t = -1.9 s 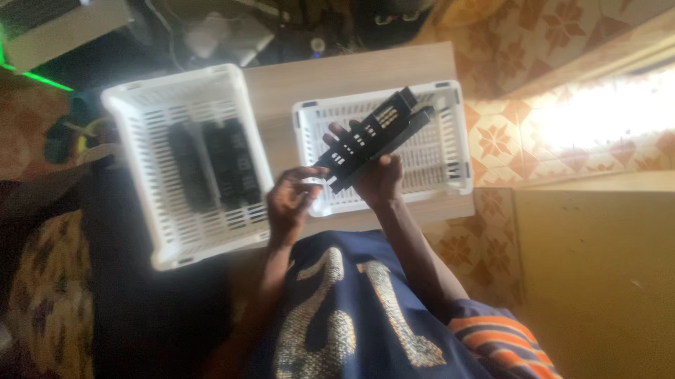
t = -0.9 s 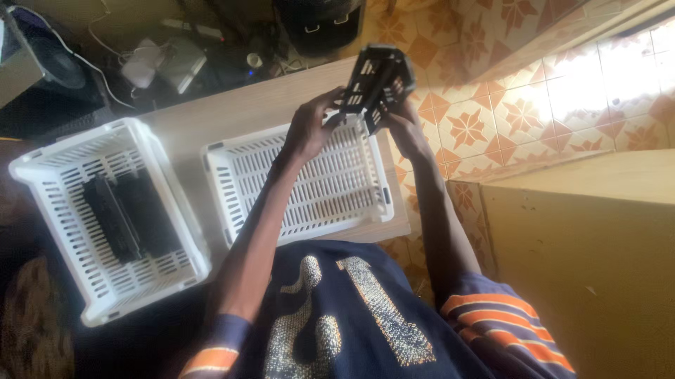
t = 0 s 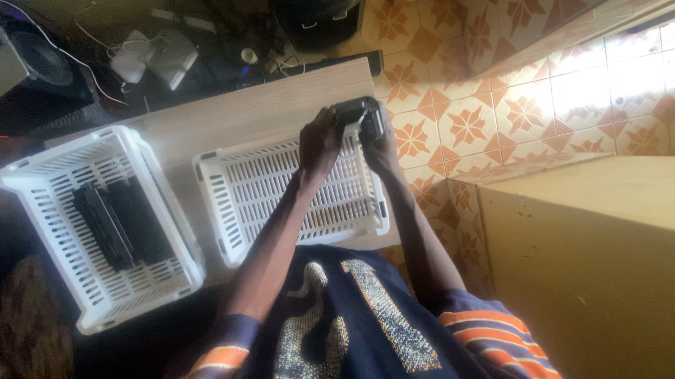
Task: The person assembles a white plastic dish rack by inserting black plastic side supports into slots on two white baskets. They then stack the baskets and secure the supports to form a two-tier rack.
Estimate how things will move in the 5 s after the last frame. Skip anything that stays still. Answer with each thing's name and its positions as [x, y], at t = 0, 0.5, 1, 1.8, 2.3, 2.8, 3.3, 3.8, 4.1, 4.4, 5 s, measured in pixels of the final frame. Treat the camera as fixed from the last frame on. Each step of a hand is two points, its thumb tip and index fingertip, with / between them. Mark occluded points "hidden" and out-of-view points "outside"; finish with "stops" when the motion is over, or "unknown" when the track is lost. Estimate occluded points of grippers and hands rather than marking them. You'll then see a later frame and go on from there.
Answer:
black L-shaped slotted support: [102, 228] [102, 228] [102, 228] [102, 228] [96, 222] [156, 253] [235, 270] [280, 245] [260, 212] [177, 180] [160, 148]
left hand: [339, 115]/[341, 112] [340, 120]/[344, 126] [334, 138]/[330, 113] [218, 247]/[216, 242] [135, 231]/[119, 230] [190, 261]/[187, 238] [240, 264]/[239, 259] [233, 245]/[237, 230] [261, 225]/[246, 205] [205, 195]/[191, 190] [203, 169]/[189, 169]
right hand: [366, 130]/[362, 107] [361, 127]/[359, 117] [367, 137]/[385, 114] [246, 215]/[243, 212] [223, 246]/[218, 243] [170, 285]/[188, 231] [250, 280]/[266, 225] [321, 227]/[290, 204] [300, 196]/[289, 185] [233, 161]/[226, 152] [219, 137]/[220, 130]

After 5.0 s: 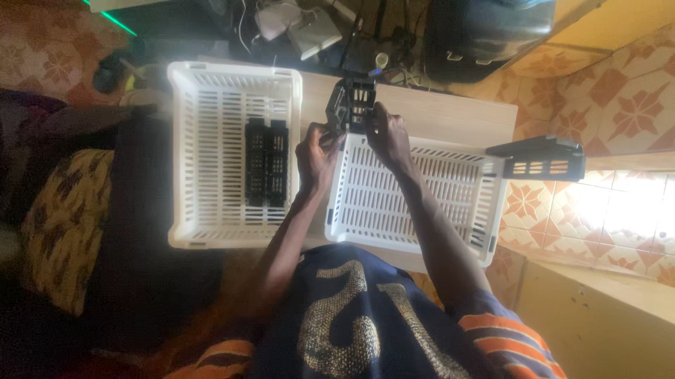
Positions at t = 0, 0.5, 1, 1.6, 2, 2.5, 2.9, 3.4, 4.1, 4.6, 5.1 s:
black L-shaped slotted support: [351, 105] [358, 114] [358, 129] [345, 127] [348, 117] stops
narrow black slotted support: [256, 162] [256, 162] [256, 162] [256, 162] [256, 162] [256, 162] [241, 159] [293, 240] [428, 282] [550, 286] [538, 255]
left hand: [341, 137]/[330, 131] [348, 137]/[338, 138] [347, 147]/[342, 146] [334, 162]/[326, 138] [314, 197]/[313, 193] [246, 163]/[219, 156] [234, 168]/[231, 164] [294, 236]/[309, 239] [396, 276]/[403, 245] [467, 251]/[485, 224] [485, 250]/[498, 223]
right hand: [367, 117]/[369, 111] [367, 121]/[366, 114] [369, 125]/[367, 125] [364, 164]/[373, 137] [351, 215]/[351, 203] [332, 242]/[333, 235] [316, 234]/[316, 226] [281, 250]/[306, 215] [435, 273]/[444, 256] [530, 268]/[550, 263] [522, 239]/[526, 234]

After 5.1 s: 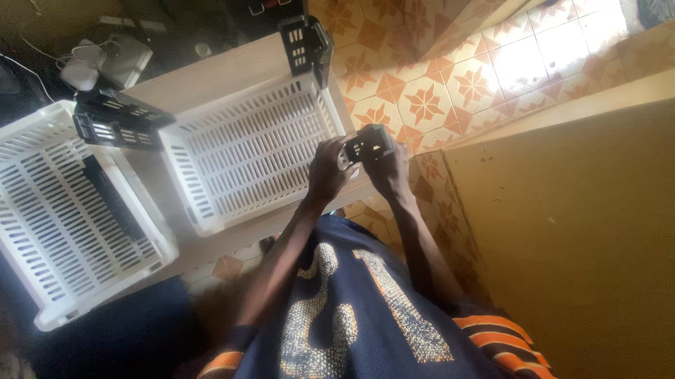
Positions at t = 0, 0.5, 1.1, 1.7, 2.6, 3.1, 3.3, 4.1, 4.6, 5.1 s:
narrow black slotted support: [367, 145] [362, 151] [349, 166] [355, 157] [342, 134] stops
narrow black slotted support: [113, 198] [113, 198] [113, 198] [113, 198] [113, 198] [116, 187] [126, 200] [161, 235] [110, 227] [126, 214]
left hand: [359, 167]/[349, 138] [357, 166]/[351, 140] [356, 173]/[350, 153] [329, 189]/[322, 156] [166, 231]/[165, 226] [126, 198]/[122, 199] [141, 216]/[152, 210] [178, 236]/[181, 208] [151, 206]/[134, 206] [162, 194]/[166, 194]
right hand: [361, 140]/[361, 133] [352, 145]/[352, 140] [347, 163]/[344, 154] [352, 155]/[362, 142] [222, 238]/[222, 234] [211, 245]/[213, 243] [199, 243]/[204, 236] [214, 213]/[210, 211] [258, 211]/[244, 193] [260, 197]/[253, 201]

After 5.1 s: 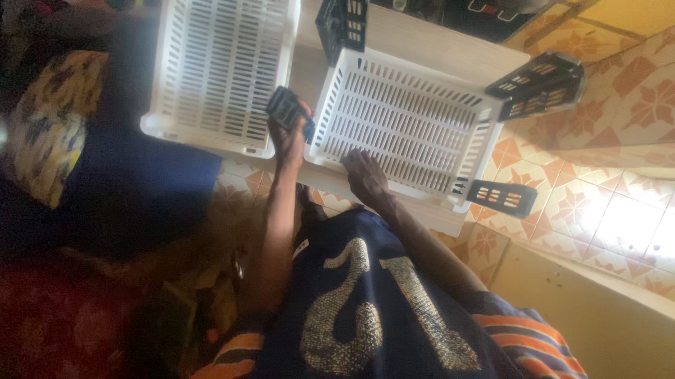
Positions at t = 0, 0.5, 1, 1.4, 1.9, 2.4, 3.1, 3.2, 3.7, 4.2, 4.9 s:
narrow black slotted support: [289, 113] [296, 120] [313, 133] [317, 130] [323, 126] [323, 126] [323, 126] [323, 126] [323, 126] [323, 126] hidden
white slotted plastic basket: [221, 65] [221, 65] [221, 65] [221, 65] [221, 65] [225, 57] [217, 64] [220, 66] [209, 93] [275, 221] [363, 283]
left hand: [304, 108]/[307, 110] [307, 123]/[302, 113] [315, 132]/[324, 133] [325, 126]/[328, 128] [297, 170]/[297, 167] [237, 116]/[243, 123] [245, 158]/[240, 140] [252, 165]/[246, 145] [204, 182]/[205, 156] [246, 216]/[247, 203] [260, 262]/[255, 237]
right hand: [356, 167]/[347, 164] [357, 168]/[348, 165] [358, 171]/[351, 167] [363, 169]/[353, 163] [344, 176]/[348, 155] [291, 188]/[289, 181] [280, 159]/[305, 140] [294, 156]/[308, 145] [328, 183]/[337, 166] [363, 256]/[386, 242] [432, 324]/[461, 319]

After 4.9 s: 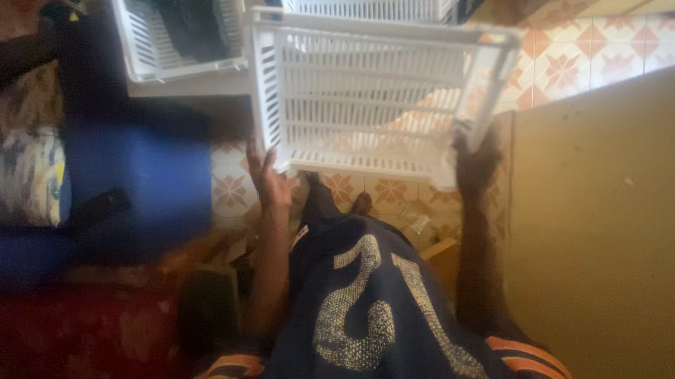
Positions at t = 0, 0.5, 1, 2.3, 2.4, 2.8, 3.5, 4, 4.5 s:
white slotted plastic basket: [374, 100] outside outside outside outside outside outside outside outside
left hand: [272, 149]/[260, 138] [243, 22]/outside outside outside outside outside outside outside outside
right hand: [457, 133]/[482, 116] [531, 14]/outside outside outside outside outside outside outside outside

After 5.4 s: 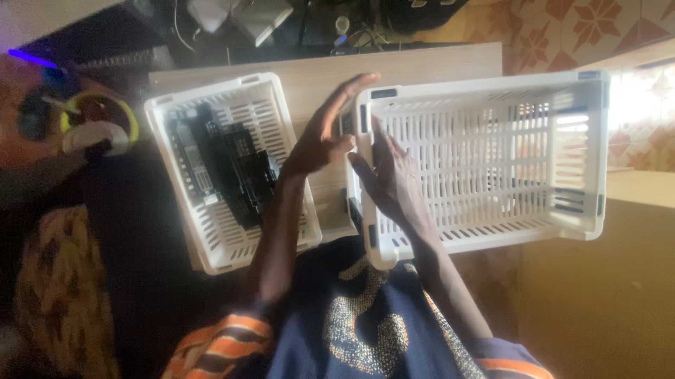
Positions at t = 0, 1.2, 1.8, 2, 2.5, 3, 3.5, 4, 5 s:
white slotted plastic basket: [480, 168] [480, 164] [492, 154] stops
black L-shaped slotted support: [200, 149] [200, 149] [200, 149] [200, 149] [200, 149] [197, 137] [199, 144] [273, 150] [306, 134]
left hand: [356, 136]/[365, 79] [517, 237]/[542, 177] [511, 224]/[520, 179] [512, 218]/[511, 195] [290, 199]/[285, 198] [202, 167]/[216, 176] [206, 176]/[206, 174] [341, 166]/[317, 154] [344, 158]/[316, 141]
right hand: [354, 152]/[374, 111] [549, 184]/[599, 142] [554, 158]/[597, 122] [529, 165]/[562, 131] [389, 216]/[387, 200] [368, 223]/[363, 209] [373, 220]/[370, 207] [365, 158]/[355, 122] [396, 113]/[387, 102]

